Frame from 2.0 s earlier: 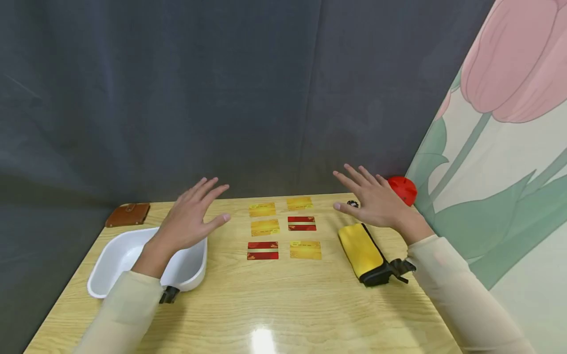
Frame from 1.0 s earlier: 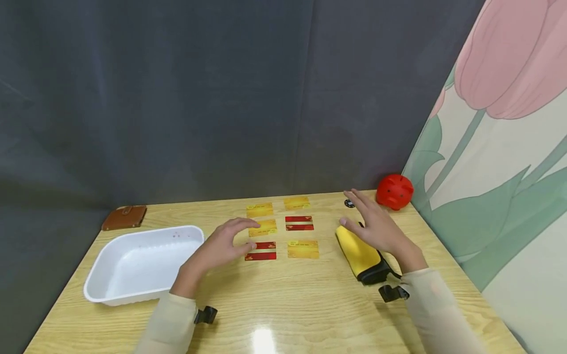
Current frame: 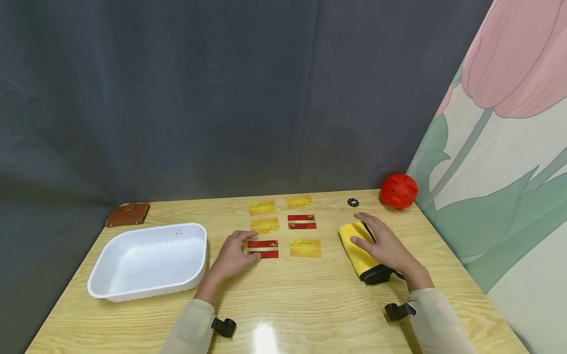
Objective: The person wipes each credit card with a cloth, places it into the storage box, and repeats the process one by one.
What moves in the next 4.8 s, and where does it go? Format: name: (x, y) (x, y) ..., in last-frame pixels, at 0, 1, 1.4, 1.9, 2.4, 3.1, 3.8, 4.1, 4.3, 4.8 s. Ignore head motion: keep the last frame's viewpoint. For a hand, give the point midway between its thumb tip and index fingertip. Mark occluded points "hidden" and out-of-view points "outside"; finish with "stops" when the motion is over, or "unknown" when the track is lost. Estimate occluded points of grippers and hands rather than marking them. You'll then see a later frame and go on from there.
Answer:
yellow cloth with black trim: (361, 252) (361, 252) (360, 251) (356, 248) (336, 232) (300, 241) (311, 235) (323, 229) stops
red credit card: (263, 249) (264, 249) (267, 248) (269, 243) (273, 225) (275, 228) (281, 225) stops
left hand: (266, 244) (266, 251) (268, 246) (269, 241) (271, 226) (282, 225) (280, 225) (279, 225) (279, 227) (274, 223)
right hand: (359, 227) (356, 242) (355, 240) (354, 235) (335, 219) (297, 229) (309, 222) (322, 215) (325, 214) (327, 213)

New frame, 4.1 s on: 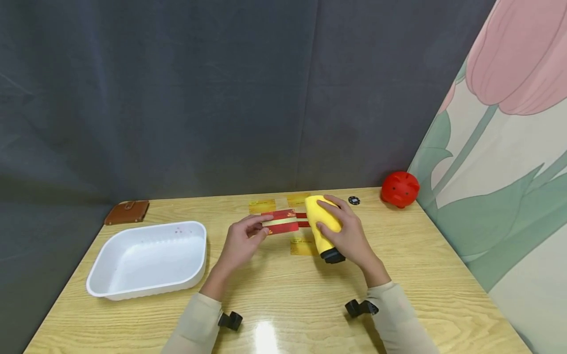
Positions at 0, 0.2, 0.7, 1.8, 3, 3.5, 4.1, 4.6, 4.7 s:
yellow cloth with black trim: (323, 228) (327, 227) (327, 226) (325, 227) (298, 243) (308, 237) (334, 225) stops
red credit card: (280, 221) (281, 221) (278, 220) (271, 216) (273, 226) (283, 228) (264, 215) (189, 222) (182, 228)
left hand: (279, 224) (279, 226) (274, 222) (266, 215) (284, 226) (287, 229) (258, 217) (180, 219) (174, 223)
right hand: (323, 214) (326, 213) (327, 212) (325, 213) (295, 230) (307, 222) (334, 210) stops

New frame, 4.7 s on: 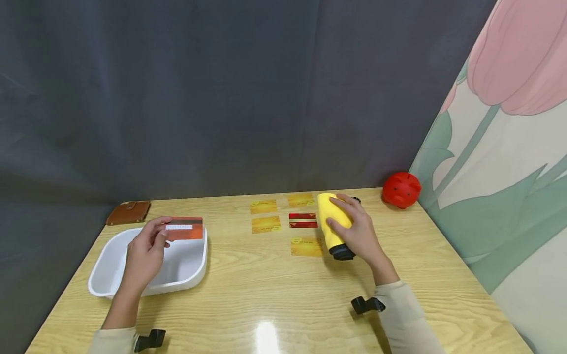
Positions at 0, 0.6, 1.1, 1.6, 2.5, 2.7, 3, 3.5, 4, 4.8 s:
yellow cloth with black trim: (335, 225) (335, 227) (334, 228) (334, 227) (339, 226) (341, 225) (343, 224) (345, 224) (348, 224) (353, 223)
red credit card: (183, 228) (180, 241) (185, 245) (185, 243) (187, 248) (186, 254) stops
left hand: (175, 223) (172, 236) (179, 241) (178, 238) (175, 245) (175, 244) (198, 238) (252, 235) (293, 236) (303, 244)
right hand: (336, 210) (335, 212) (334, 212) (334, 213) (340, 210) (341, 209) (343, 208) (346, 208) (350, 208) (354, 208)

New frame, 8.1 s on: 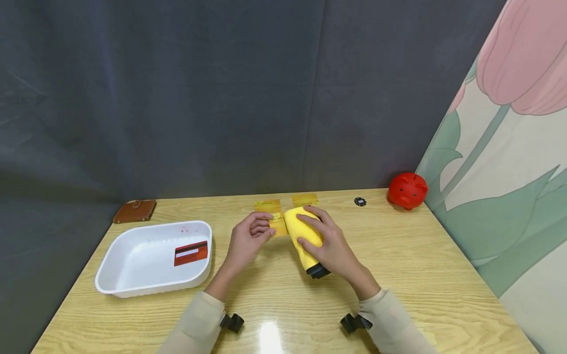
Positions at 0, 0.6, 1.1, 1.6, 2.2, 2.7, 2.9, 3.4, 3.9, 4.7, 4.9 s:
yellow cloth with black trim: (306, 241) (302, 243) (318, 233) (331, 227) (334, 226) (334, 226) (334, 226) (334, 227) (326, 230) (300, 246) (306, 242)
left hand: (281, 224) (285, 225) (287, 226) (281, 225) (276, 223) (271, 218) (269, 217) (272, 219) (276, 220) (284, 223) (284, 223)
right hand: (303, 228) (300, 230) (316, 220) (331, 213) (334, 212) (334, 212) (334, 212) (334, 213) (325, 216) (297, 234) (303, 228)

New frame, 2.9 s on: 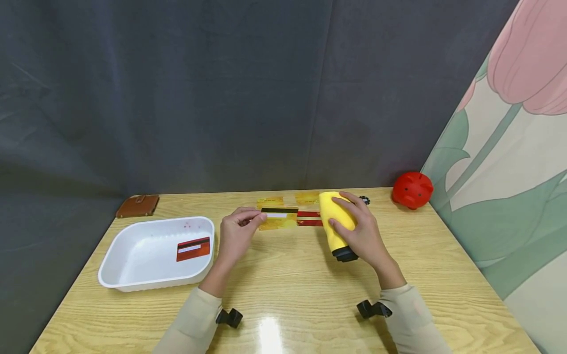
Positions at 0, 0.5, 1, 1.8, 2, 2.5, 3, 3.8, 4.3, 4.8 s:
yellow cloth with black trim: (338, 225) (338, 226) (330, 229) (303, 244) (309, 241) (336, 226) stops
gold credit card: (280, 217) (282, 218) (284, 217) (280, 221) (285, 222) (288, 219) (227, 208) (185, 234) (191, 241) (195, 243)
left hand: (272, 215) (275, 217) (279, 218) (287, 221) (287, 221) (283, 219) (219, 211) (176, 232) (183, 237) (188, 238)
right hand: (338, 211) (338, 212) (328, 215) (300, 232) (307, 227) (336, 212) stops

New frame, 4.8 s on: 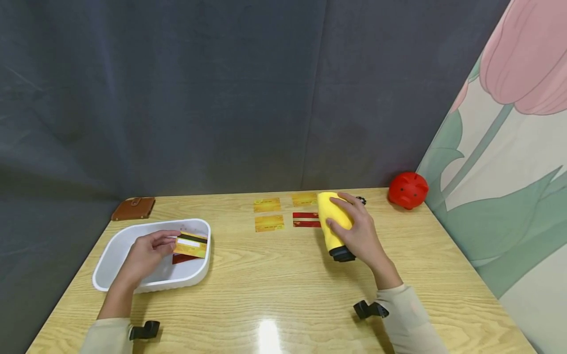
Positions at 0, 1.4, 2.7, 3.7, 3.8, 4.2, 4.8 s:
yellow cloth with black trim: (336, 225) (336, 225) (349, 220) stops
left hand: (184, 240) (181, 241) (266, 219) (270, 220) stops
right hand: (336, 210) (337, 210) (351, 205) stops

